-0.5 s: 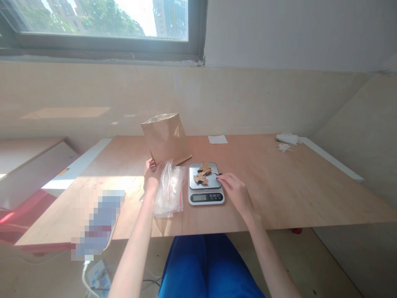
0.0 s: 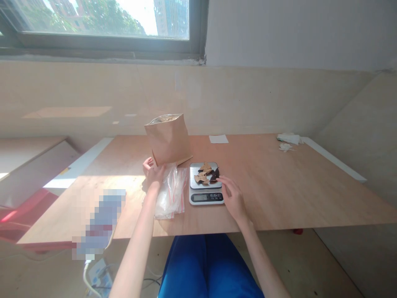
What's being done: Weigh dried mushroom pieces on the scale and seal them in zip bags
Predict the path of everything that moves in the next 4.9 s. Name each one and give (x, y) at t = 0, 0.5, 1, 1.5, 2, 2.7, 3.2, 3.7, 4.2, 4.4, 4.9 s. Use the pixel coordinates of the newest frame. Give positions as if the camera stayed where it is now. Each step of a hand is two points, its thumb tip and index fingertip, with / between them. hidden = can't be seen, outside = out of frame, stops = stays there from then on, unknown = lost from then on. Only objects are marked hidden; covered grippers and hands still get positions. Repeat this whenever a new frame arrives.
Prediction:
clear zip bag with red seal: hidden hidden (166, 191) (167, 189) (173, 181) (194, 177) (190, 176) (185, 175) (184, 176) (183, 177) (180, 179)
left hand: (165, 164)/(151, 159) (146, 175)/(147, 173) (179, 185)/(173, 188) (172, 188)/(171, 190) (180, 184)/(182, 178) (175, 184)/(179, 171) (173, 170)/(173, 166) (166, 171)/(166, 175) (165, 173)/(164, 176) (166, 174)/(163, 179) (162, 174)/(158, 179)
right hand: (223, 185)/(216, 180) (229, 188)/(224, 181) (229, 189)/(224, 182) (230, 189)/(224, 186) (215, 189)/(208, 189) (213, 173)/(214, 173) (210, 179)/(201, 177) (205, 185)/(197, 180) (202, 182)/(197, 182) (205, 182)/(197, 182) (208, 175)/(208, 170)

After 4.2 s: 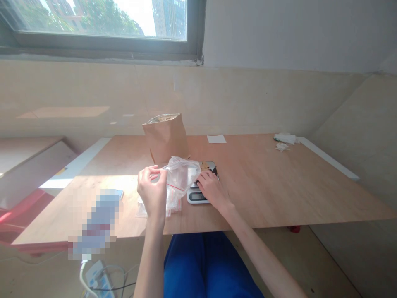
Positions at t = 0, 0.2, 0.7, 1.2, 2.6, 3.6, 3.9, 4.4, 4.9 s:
clear zip bag with red seal: (182, 175) (180, 176) (177, 178) (180, 177) (182, 186) (182, 189) stops
dried mushroom pieces: hidden hidden (202, 171) (183, 177) hidden (186, 192) (187, 192) (187, 192) hidden
left hand: (163, 172)/(162, 175) (164, 173)/(160, 178) (159, 173)/(156, 178) (167, 174)/(165, 179) (170, 176)/(169, 183) (164, 182)/(163, 186) (164, 182)/(163, 186) (166, 181)/(165, 181) unknown
right hand: (200, 181)/(195, 182) (202, 182)/(195, 181) (206, 174)/(206, 169) (190, 176)/(193, 169) (201, 175)/(202, 170) (212, 158)/(204, 155) (203, 171)/(198, 165) (203, 172)/(203, 167) (199, 160)/(206, 161)

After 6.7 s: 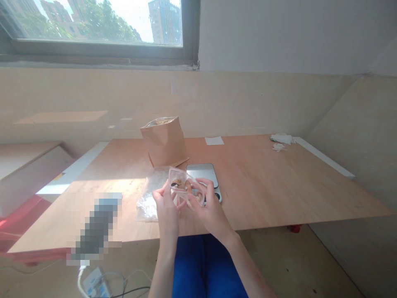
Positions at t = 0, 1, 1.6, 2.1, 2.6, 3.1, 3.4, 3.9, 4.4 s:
clear zip bag with red seal: (184, 188) (195, 200) (195, 204) (196, 206) (203, 207) stops
left hand: (170, 182)/(169, 187) (176, 183)/(177, 191) (174, 191)/(176, 194) (175, 196)/(178, 201) (182, 195)/(186, 200) (176, 196)/(183, 200) (182, 196)/(187, 199) (181, 195)/(183, 196) (181, 198)/(183, 199)
right hand: (189, 195)/(194, 181) (214, 182)/(216, 191) (214, 188)/(216, 195) (217, 190)/(218, 195) (220, 195)/(213, 195) (225, 193)/(215, 200) (227, 193)/(216, 197) (228, 193)/(221, 194) (230, 194)/(224, 197)

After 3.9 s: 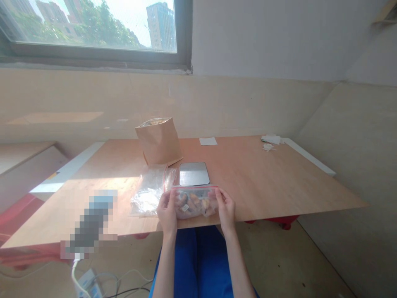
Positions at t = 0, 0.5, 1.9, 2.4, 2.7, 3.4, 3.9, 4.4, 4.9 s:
clear zip bag with red seal: (195, 203) (195, 204) (195, 205) (196, 208) (195, 207) (194, 209) stops
left hand: (174, 190)/(176, 192) (174, 193)/(175, 195) (180, 196)/(181, 198) (180, 198)/(180, 197) (182, 198)/(182, 196) (184, 199)/(183, 197) (187, 201)/(186, 199) stops
right hand: (217, 188)/(212, 189) (219, 189)/(214, 192) (213, 192)/(210, 194) (210, 194)/(208, 193) (209, 193)/(206, 195) (205, 197)/(204, 195) (201, 200)/(199, 199) stops

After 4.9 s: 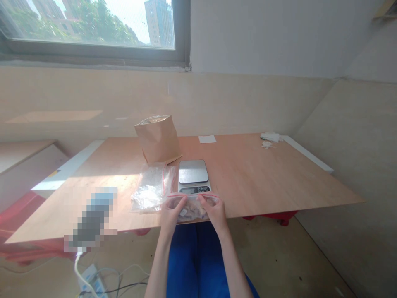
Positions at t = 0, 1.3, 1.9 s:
left hand: (186, 197)/(186, 195) (191, 195)/(193, 198) (179, 190)/(186, 193)
right hand: (199, 196)/(197, 197) (195, 195)/(194, 198) (216, 187)/(200, 198)

